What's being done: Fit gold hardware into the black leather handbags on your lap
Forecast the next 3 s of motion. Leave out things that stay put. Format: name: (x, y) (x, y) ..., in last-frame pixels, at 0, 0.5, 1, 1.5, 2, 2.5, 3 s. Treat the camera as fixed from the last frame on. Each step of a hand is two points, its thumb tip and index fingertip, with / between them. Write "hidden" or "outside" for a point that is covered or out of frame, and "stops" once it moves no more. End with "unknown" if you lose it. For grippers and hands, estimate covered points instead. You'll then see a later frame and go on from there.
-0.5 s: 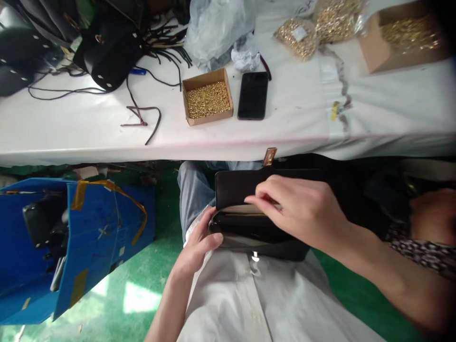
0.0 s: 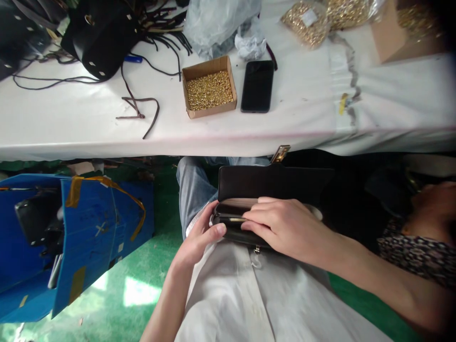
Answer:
right hand: (246, 223)/(253, 228) (247, 217)/(244, 221) (244, 218)/(235, 212) (233, 219)/(222, 212) (227, 218)/(216, 212) (225, 219)/(215, 213) (226, 216)/(221, 218)

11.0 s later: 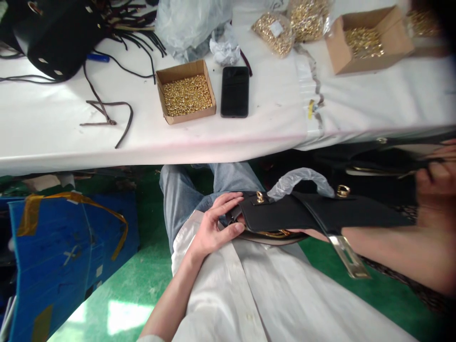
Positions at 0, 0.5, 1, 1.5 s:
black leather handbag with gold clasp: (296, 217) (292, 214) (288, 201) (278, 209)
left hand: (246, 228)/(245, 201) (248, 236)/(241, 196) (242, 225)/(236, 193) (232, 217)/(228, 197)

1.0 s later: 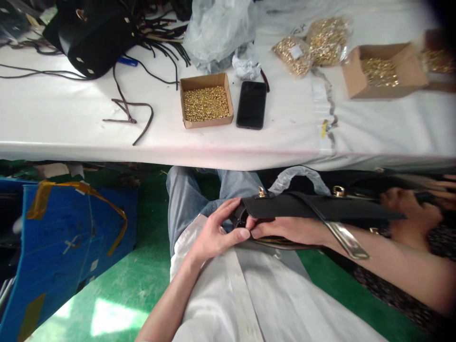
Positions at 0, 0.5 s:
black leather handbag with gold clasp: (299, 215) (289, 221)
left hand: (251, 234)/(245, 201) (240, 224)/(236, 204)

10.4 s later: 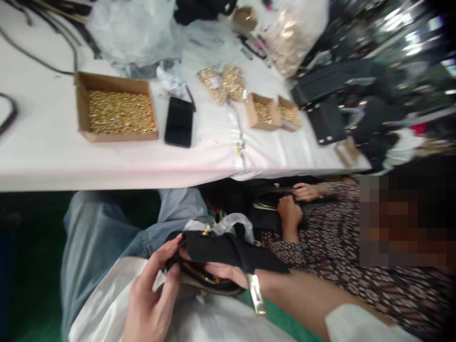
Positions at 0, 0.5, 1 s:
black leather handbag with gold clasp: (222, 261) (219, 256) (228, 252)

